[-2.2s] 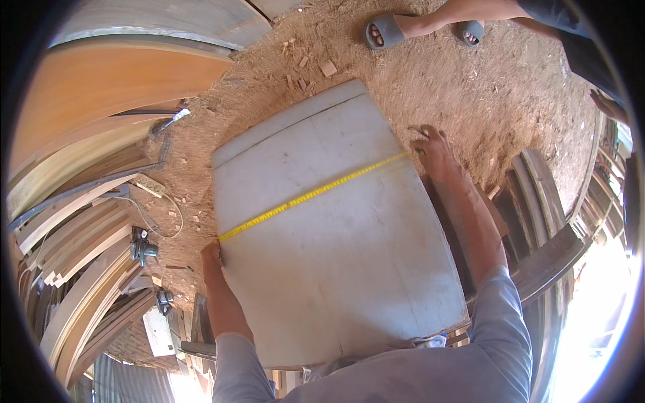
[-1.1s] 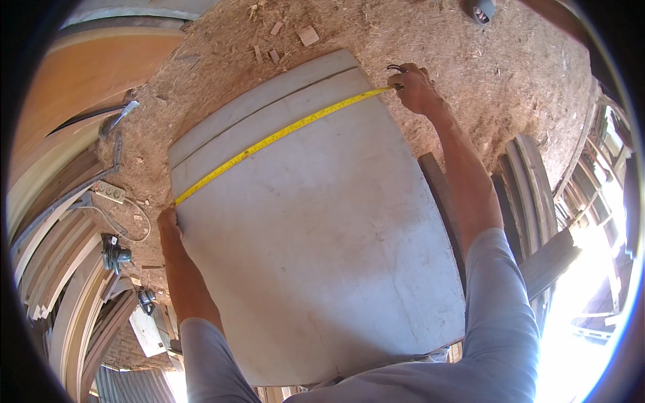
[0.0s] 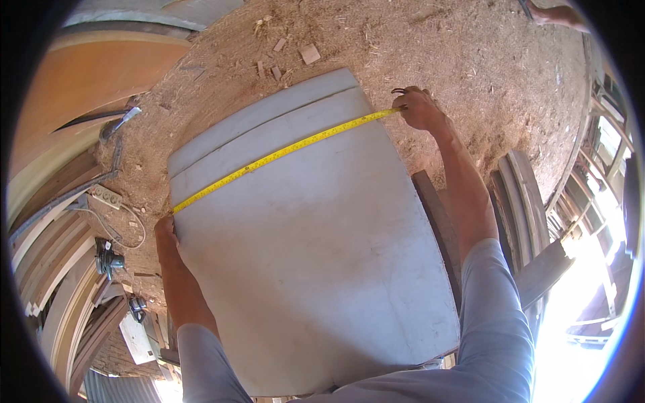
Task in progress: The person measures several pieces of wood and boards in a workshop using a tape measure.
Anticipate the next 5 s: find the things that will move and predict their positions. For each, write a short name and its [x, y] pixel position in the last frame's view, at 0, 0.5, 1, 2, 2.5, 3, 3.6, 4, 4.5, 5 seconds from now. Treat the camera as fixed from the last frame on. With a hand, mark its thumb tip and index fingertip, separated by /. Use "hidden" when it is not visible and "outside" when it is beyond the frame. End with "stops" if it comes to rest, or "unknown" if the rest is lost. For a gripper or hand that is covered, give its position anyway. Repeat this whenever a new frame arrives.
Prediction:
yellow and black tape measure: [405, 108] [402, 108] [408, 110] [398, 108] [415, 172] [464, 272] [490, 271] [508, 263] [512, 249] [601, 230]
wide grey and blue painted panel: [310, 232] [310, 232] [310, 232] [310, 232] [310, 232] [300, 240] [267, 255] [249, 270] [239, 286] [217, 394]
left hand: [172, 212]/[175, 211] [167, 215]/[170, 214] [166, 214]/[168, 218] [164, 218]/[165, 217] [197, 271]/[178, 270] [213, 364]/[223, 356] [158, 397]/[158, 388] [126, 377]/[118, 363] [123, 386]/[126, 386] unknown
right hand: [405, 108]/[395, 107] [404, 112]/[393, 106] [408, 113]/[396, 107] [404, 113]/[391, 109] [421, 175]/[408, 163] [459, 268]/[454, 256] [526, 249]/[495, 241] [551, 229]/[523, 239] [541, 206]/[521, 214] unknown

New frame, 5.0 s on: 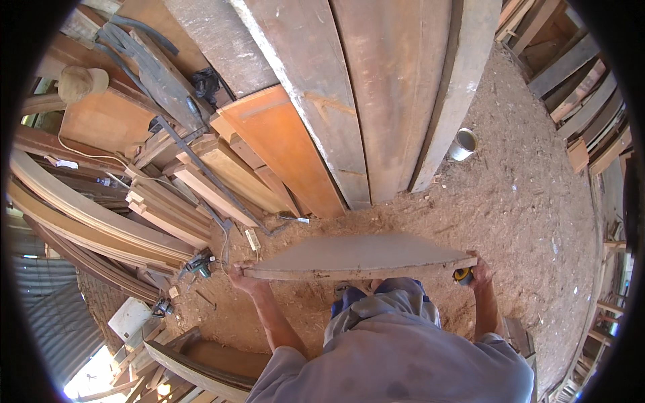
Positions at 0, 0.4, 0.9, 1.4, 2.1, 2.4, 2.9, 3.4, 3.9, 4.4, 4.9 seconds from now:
yellow and black tape measure: [463, 275] [456, 226] [422, 251] [417, 291] hidden hidden hidden hidden hidden [284, 290] [270, 338]
wide grey and blue painted panel: [358, 256] [360, 227] [352, 204] [343, 192] stops
left hand: [233, 267]/[240, 266] [244, 223]/[248, 221] [253, 192]/[254, 190] [265, 180]/[259, 174] [312, 283]/[312, 281] [319, 280]/[320, 281] [335, 275]/[337, 271] [363, 316]/[365, 318] [302, 366]/[296, 380] [309, 389]/outside [307, 388]/[308, 402]
right hand: [468, 252]/[461, 253] [459, 204]/[450, 204] [424, 234]/[419, 237] [412, 291]/[417, 286] [399, 272]/[399, 266] [363, 263]/[360, 260] [421, 239]/[426, 234] [386, 235]/[391, 230] [345, 250]/[351, 240] [285, 301]/[282, 286] [254, 317]/[255, 313]

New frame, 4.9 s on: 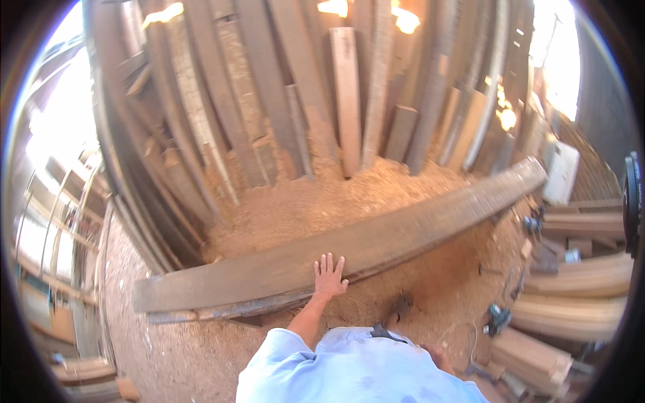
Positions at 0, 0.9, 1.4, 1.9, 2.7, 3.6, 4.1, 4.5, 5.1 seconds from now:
yellow and black tape measure: [399, 338] [410, 224] [395, 210] [386, 214] [408, 226] [375, 272] [414, 251] [461, 211] [450, 209]
long brown wooden plank: [348, 252] [348, 252] [311, 256] [293, 269] [344, 268] [339, 300] [185, 354] [355, 325] [336, 327]
left hand: [345, 282]/[340, 258] [319, 285]/[323, 287] [307, 282]/[310, 286] [316, 282]/[322, 284] [320, 302]/[327, 300] [234, 345]/[243, 330] [230, 332]/[216, 311] [282, 331]/[259, 294] unknown
right hand: [420, 350]/[420, 350] [406, 231]/[409, 224] [392, 217]/[401, 203] [390, 220]/[395, 210] [408, 234]/[407, 225] [373, 283]/[380, 267] [409, 265]/[405, 243] [453, 226]/[460, 199] [439, 236]/[430, 205]

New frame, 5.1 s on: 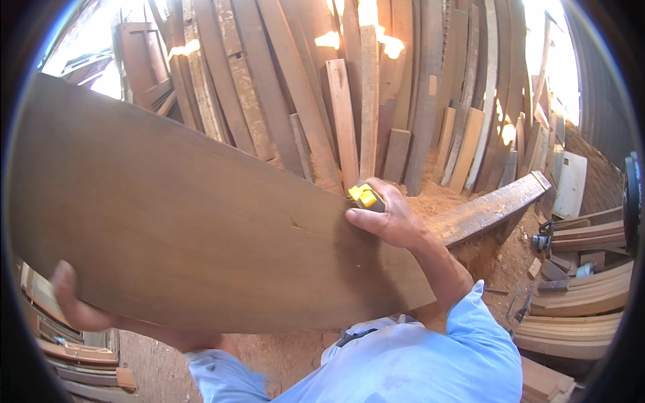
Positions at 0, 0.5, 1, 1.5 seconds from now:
yellow and black tape measure: [367, 198] [256, 178] [328, 192] [253, 228]
long brown wooden plank: [222, 232] [146, 269] [161, 222] [134, 271]
right hand: [347, 217]/[354, 198] [239, 208]/[245, 187] [331, 226]/[297, 185] [239, 277]/[231, 222]

